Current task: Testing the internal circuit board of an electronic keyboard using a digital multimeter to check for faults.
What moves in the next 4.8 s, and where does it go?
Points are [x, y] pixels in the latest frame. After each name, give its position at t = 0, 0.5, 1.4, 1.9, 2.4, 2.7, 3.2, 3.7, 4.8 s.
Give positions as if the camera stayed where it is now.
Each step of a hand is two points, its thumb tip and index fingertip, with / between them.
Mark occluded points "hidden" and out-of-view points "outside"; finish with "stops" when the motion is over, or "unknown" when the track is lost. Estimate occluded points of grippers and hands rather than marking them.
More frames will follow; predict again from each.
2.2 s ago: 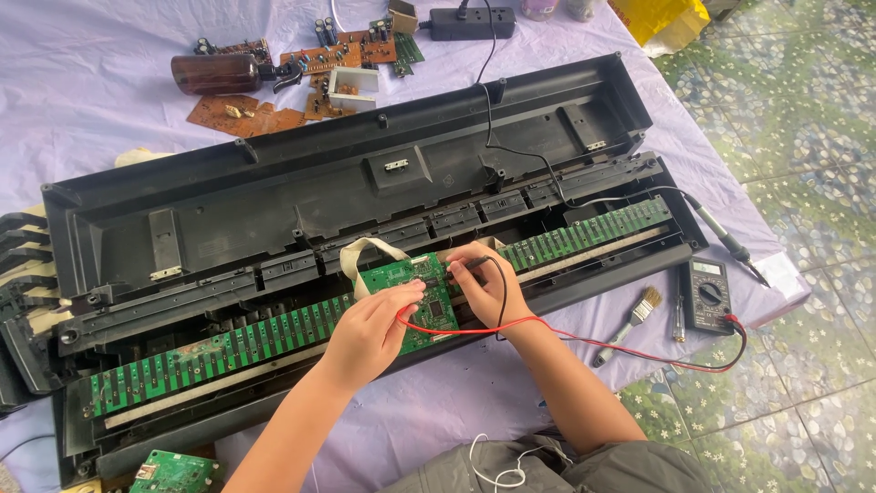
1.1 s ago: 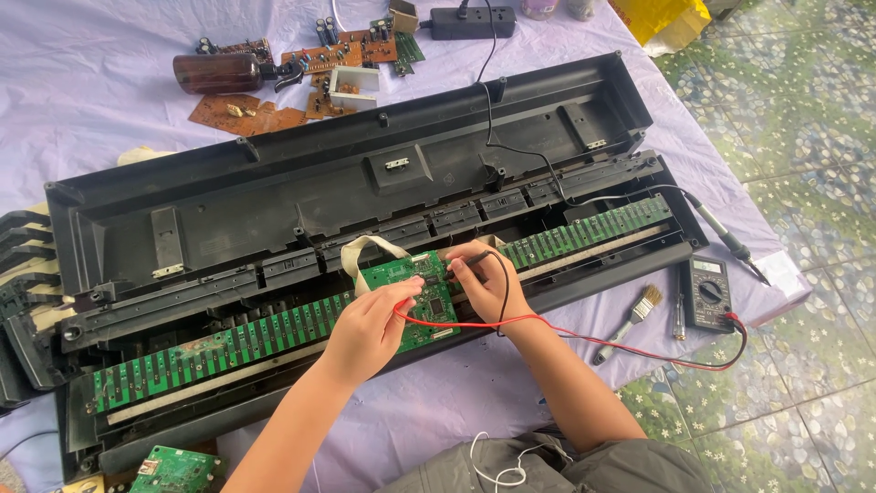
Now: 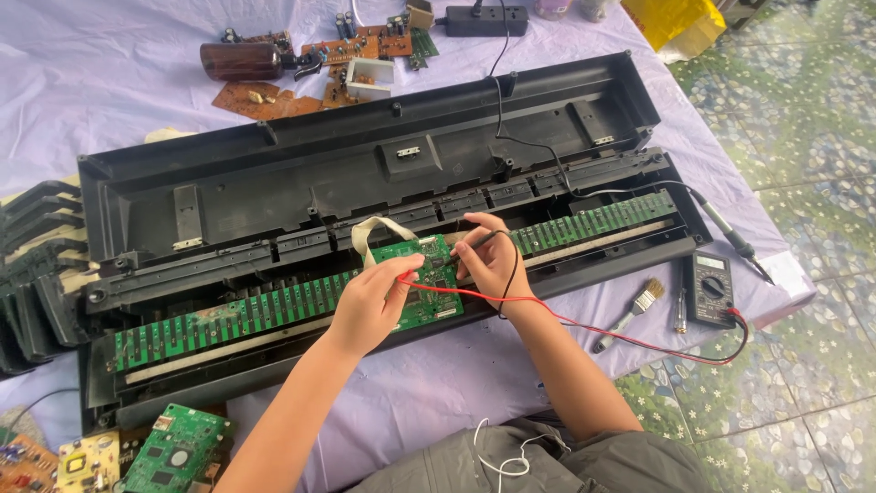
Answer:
red multimeter probe: [408, 278] [411, 278] [429, 283] [440, 294] [437, 288] [430, 290] [431, 283] [434, 289] [439, 291]
black multimeter probe: [476, 244] [470, 250] [462, 264] [448, 289] [443, 297] [438, 297] [437, 289] [441, 296] [448, 298]
left hand: [413, 276]/[420, 268] [412, 279]/[421, 266] [429, 284]/[434, 267] [441, 280]/[452, 265] [436, 287]/[442, 271] [432, 287]/[438, 274] [433, 283]/[440, 269] [436, 283]/[443, 272] [438, 289]/[447, 273]
right hand: [462, 242]/[466, 221] [454, 250]/[455, 235] [446, 259]/[438, 234] [458, 296]/[442, 251] [571, 440]/[554, 429] [538, 450]/[527, 438] [591, 484]/[583, 472] [636, 439]/[619, 443] [629, 437]/[624, 419]

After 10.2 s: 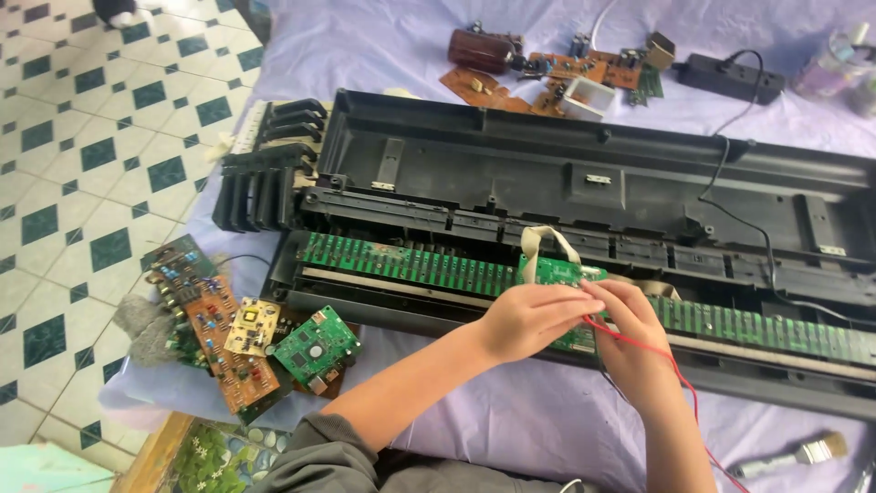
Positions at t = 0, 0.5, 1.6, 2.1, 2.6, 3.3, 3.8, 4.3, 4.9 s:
red multimeter probe: [589, 316] [562, 295] [569, 308] [566, 293] [570, 291] [514, 323] [516, 335] [520, 340] [585, 361]
black multimeter probe: [600, 299] [601, 278] [609, 291] [631, 295] [637, 298] [589, 323] [581, 320] [583, 317] [585, 385]
left hand: [582, 320]/[598, 303] [561, 295]/[573, 290] [564, 314]/[575, 297] [565, 298]/[584, 283] [566, 296]/[586, 284] [520, 320]/[529, 316] [526, 330]/[534, 328] [530, 335]/[536, 333] [573, 379]/[584, 370]
right hand: [594, 330]/[581, 285] [595, 280]/[591, 271] [606, 292]/[603, 284] [620, 292]/[612, 292] [627, 293]/[620, 291] [596, 321]/[571, 313] [590, 317]/[569, 314] [594, 319]/[572, 312] [576, 377]/[574, 353]

